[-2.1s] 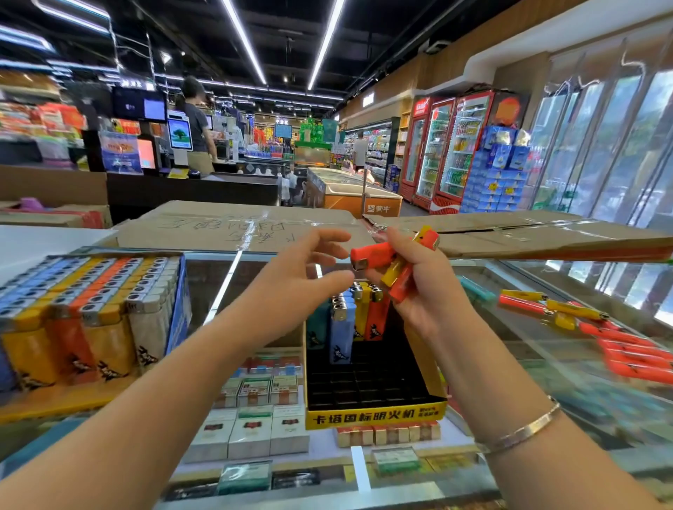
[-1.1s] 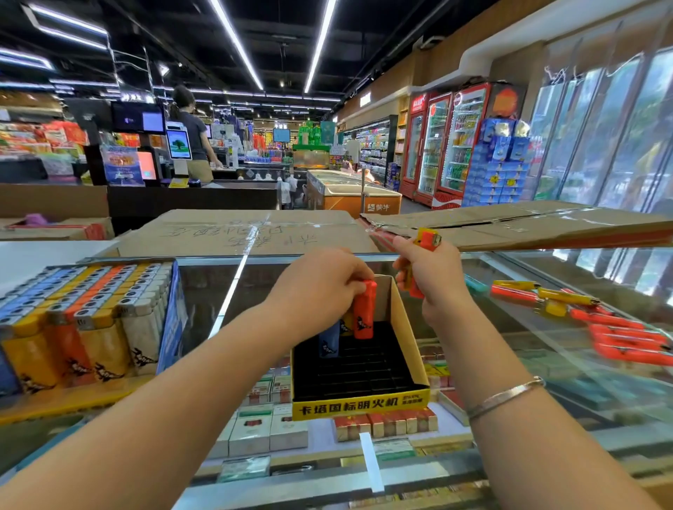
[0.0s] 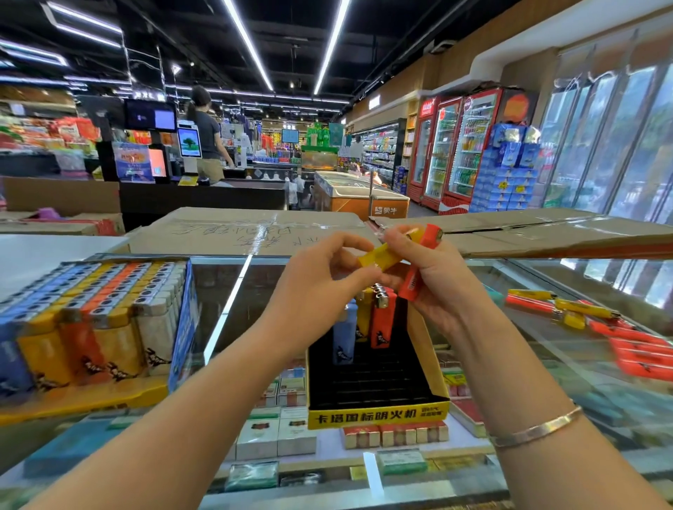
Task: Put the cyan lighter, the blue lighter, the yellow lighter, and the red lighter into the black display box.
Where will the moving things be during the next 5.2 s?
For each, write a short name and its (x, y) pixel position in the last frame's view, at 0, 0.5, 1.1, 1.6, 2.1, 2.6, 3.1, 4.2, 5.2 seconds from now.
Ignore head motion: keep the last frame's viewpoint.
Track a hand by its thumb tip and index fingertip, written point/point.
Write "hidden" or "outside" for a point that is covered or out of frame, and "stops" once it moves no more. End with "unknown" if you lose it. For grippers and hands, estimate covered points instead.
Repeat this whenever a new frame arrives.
yellow lighter: (387, 252) (383, 244) (359, 272) (369, 318) (366, 327) (404, 313) stops
red lighter: (419, 263) (421, 265) (434, 274) (429, 273) (430, 271) (405, 256) (370, 239) (385, 324) (385, 329)
left hand: (389, 265)/(383, 246) (371, 243)/(383, 232) (345, 249)/(361, 235) (369, 281)/(388, 287) (371, 290)/(379, 297) (404, 283)/(393, 263) (372, 263)/(360, 242) (389, 313)/(384, 297) (395, 305)/(401, 288)
right hand: (383, 233)/(385, 235) (387, 227)/(387, 239) (403, 250)/(407, 257) (398, 248)/(402, 257) (401, 236)/(401, 256) (389, 226)/(382, 243) (370, 253)/(366, 228) (377, 275)/(373, 285) (376, 276)/(374, 287)

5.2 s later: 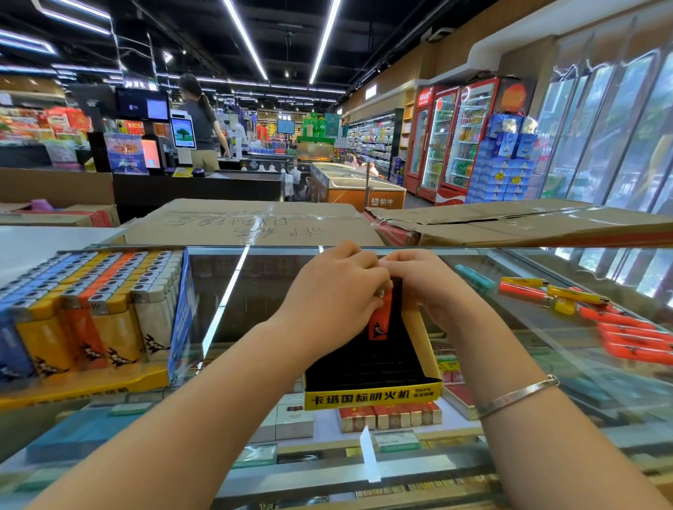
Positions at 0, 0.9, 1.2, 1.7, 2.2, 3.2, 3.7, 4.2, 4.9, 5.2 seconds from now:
red lighter: (380, 314) (395, 317) stops
cyan lighter: (475, 277) (475, 277) (453, 268) hidden hidden hidden (458, 258) (467, 266) (502, 275) (506, 274)
yellow lighter: (524, 282) (524, 282) (524, 282) hidden hidden (464, 232) (405, 240) (371, 233) (384, 291) (384, 312)
red lighter: (524, 292) (524, 292) (524, 292) hidden hidden hidden (414, 264) (420, 272) (434, 282) (433, 283)
left hand: (390, 291)/(396, 275) (386, 324)/(350, 248) (386, 320)/(348, 249) (384, 321)/(353, 250) (384, 322)/(354, 252) (371, 337)/(363, 257) (380, 316)/(358, 251) (351, 227)/(347, 203) (382, 270)/(396, 262) (393, 278)/(393, 272)
right hand: (372, 264)/(370, 275) (461, 279)/(469, 277) (462, 280)/(458, 279) (496, 280)/(495, 265) (508, 285)/(504, 280) (450, 233)/(454, 230) (400, 214)/(400, 223) (396, 224)/(405, 233) (417, 234)/(422, 237) (418, 234)/(421, 236)

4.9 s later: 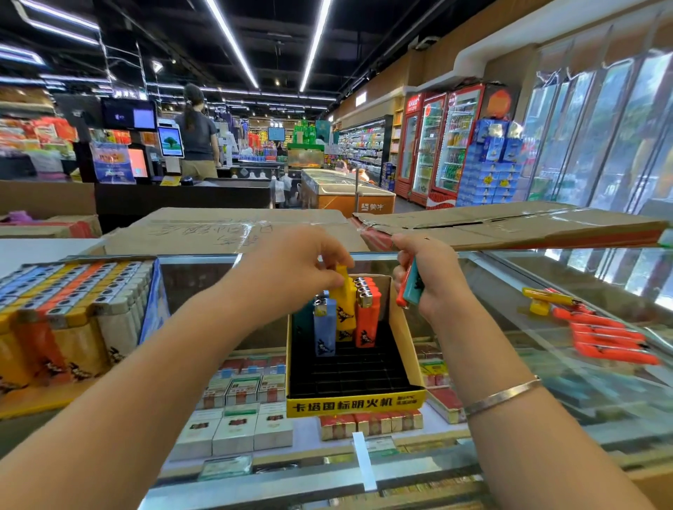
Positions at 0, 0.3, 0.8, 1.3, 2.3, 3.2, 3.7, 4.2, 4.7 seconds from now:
cyan lighter: (413, 282) (413, 283) (414, 279) (391, 273) (405, 289) (403, 274) (345, 291) (306, 276) (297, 319)
yellow lighter: (345, 298) (349, 319) (347, 323) (375, 325) stops
red lighter: (404, 287) (403, 288) (402, 287) (372, 246) (369, 322) (368, 326) (397, 331) stops
left hand: (350, 277)/(362, 268) (361, 284)/(362, 278) (371, 303)/(369, 285) (367, 259)/(369, 239) (376, 298)/(376, 288) (381, 309)/(391, 284) (363, 264)/(372, 243) (314, 263)/(321, 237) (311, 299)/(312, 287)
right hand: (388, 239)/(393, 242) (389, 239)/(393, 241) (396, 227)/(402, 238) (374, 213)/(374, 224) (388, 239)/(384, 243) (405, 219)/(398, 239) (353, 206)/(317, 234) (382, 226)/(355, 258) (376, 234)/(351, 265)

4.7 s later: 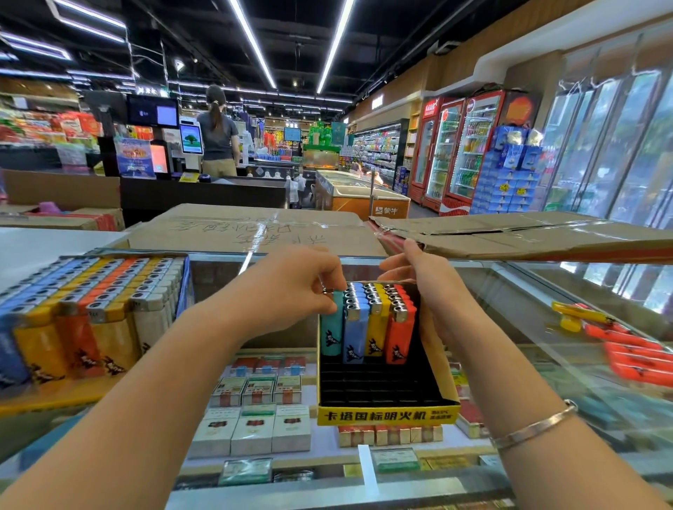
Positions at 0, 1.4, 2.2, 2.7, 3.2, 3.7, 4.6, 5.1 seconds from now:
cyan lighter: (331, 325) (368, 324) stops
red lighter: hidden hidden hidden hidden hidden (478, 252) (383, 241) (416, 324)
red lighter: hidden hidden hidden hidden hidden (464, 294) (417, 281) (440, 287)
red lighter: hidden hidden hidden hidden hidden (484, 300) (429, 274) (452, 289)
left hand: (342, 305)/(346, 293) (380, 346)/(358, 269) (376, 347)/(362, 272) (375, 349)/(364, 273) (375, 353)/(372, 269) (351, 346)/(362, 276) (366, 239)/(377, 233) (414, 295)/(424, 278)
right hand: (407, 241)/(380, 271) (599, 336)/(602, 330) (643, 368)/(627, 351) (619, 356)/(622, 345) (590, 346)/(592, 355) (452, 272)/(457, 266) (404, 217)/(393, 239) (431, 240)/(431, 249)

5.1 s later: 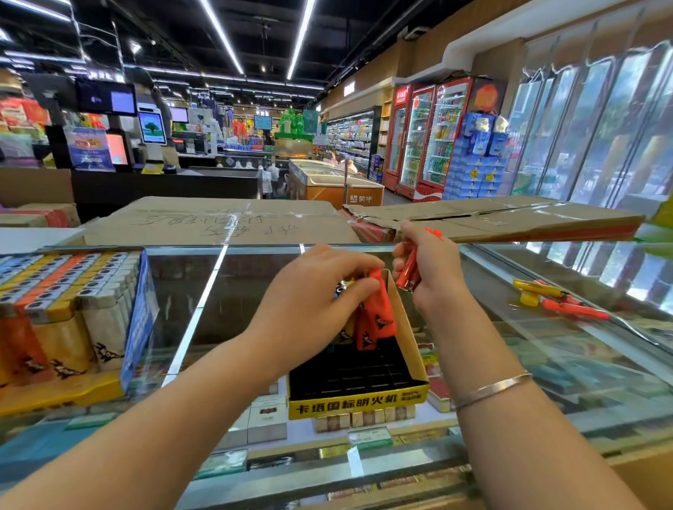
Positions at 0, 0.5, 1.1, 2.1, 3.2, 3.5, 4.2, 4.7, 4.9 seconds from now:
red lighter: (379, 305) (373, 330) (370, 331) (370, 331) hidden hidden hidden hidden hidden
red lighter: (406, 269) (406, 269) (400, 243) (342, 267) (372, 332) (375, 336) stops
red lighter: (417, 270) (417, 272) (415, 248) (407, 244) (407, 252) (406, 252) (387, 231) (328, 242) (356, 285)
left hand: (378, 277)/(387, 260) (389, 304)/(394, 290) (373, 279)/(378, 260) (333, 230)/(340, 229) (397, 310)/(393, 297) (398, 312)/(392, 301) (366, 257)/(354, 238) (316, 214)/(321, 201) (360, 244)/(370, 221)
right hand: (396, 223)/(396, 232) (398, 223)/(398, 232) (414, 193)/(401, 217) (407, 184)/(388, 209) (406, 194)/(389, 219) (408, 194)/(390, 220) (373, 203)/(382, 218) (364, 211)/(371, 216) (380, 227)/(376, 229)

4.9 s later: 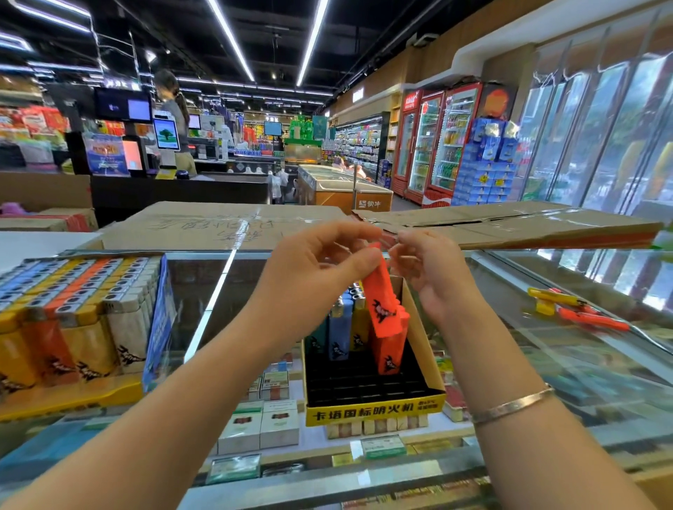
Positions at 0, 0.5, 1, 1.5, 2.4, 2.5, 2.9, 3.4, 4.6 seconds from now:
red lighter: (380, 294) (395, 349) (396, 357) (417, 355) stops
bunch of yellow and red lighters: (558, 304) (558, 304) (558, 304) (558, 304) (558, 304) (558, 304) (558, 304) (555, 310) (528, 286)
left hand: (379, 253)/(389, 230) (414, 324)/(414, 313) (419, 338)/(416, 332) (386, 313)/(404, 291) (380, 321)/(346, 257) (379, 321)/(348, 259) (378, 322)/(348, 261) (380, 320)/(349, 260) (382, 320)/(358, 259)
right hand: (395, 234)/(392, 236) (380, 246)/(375, 254) (378, 246)/(373, 254) (363, 265)/(366, 276) (543, 295)/(536, 292) (564, 318)/(571, 303) (574, 326)/(577, 319) (564, 315)/(559, 308) (525, 286)/(543, 297)

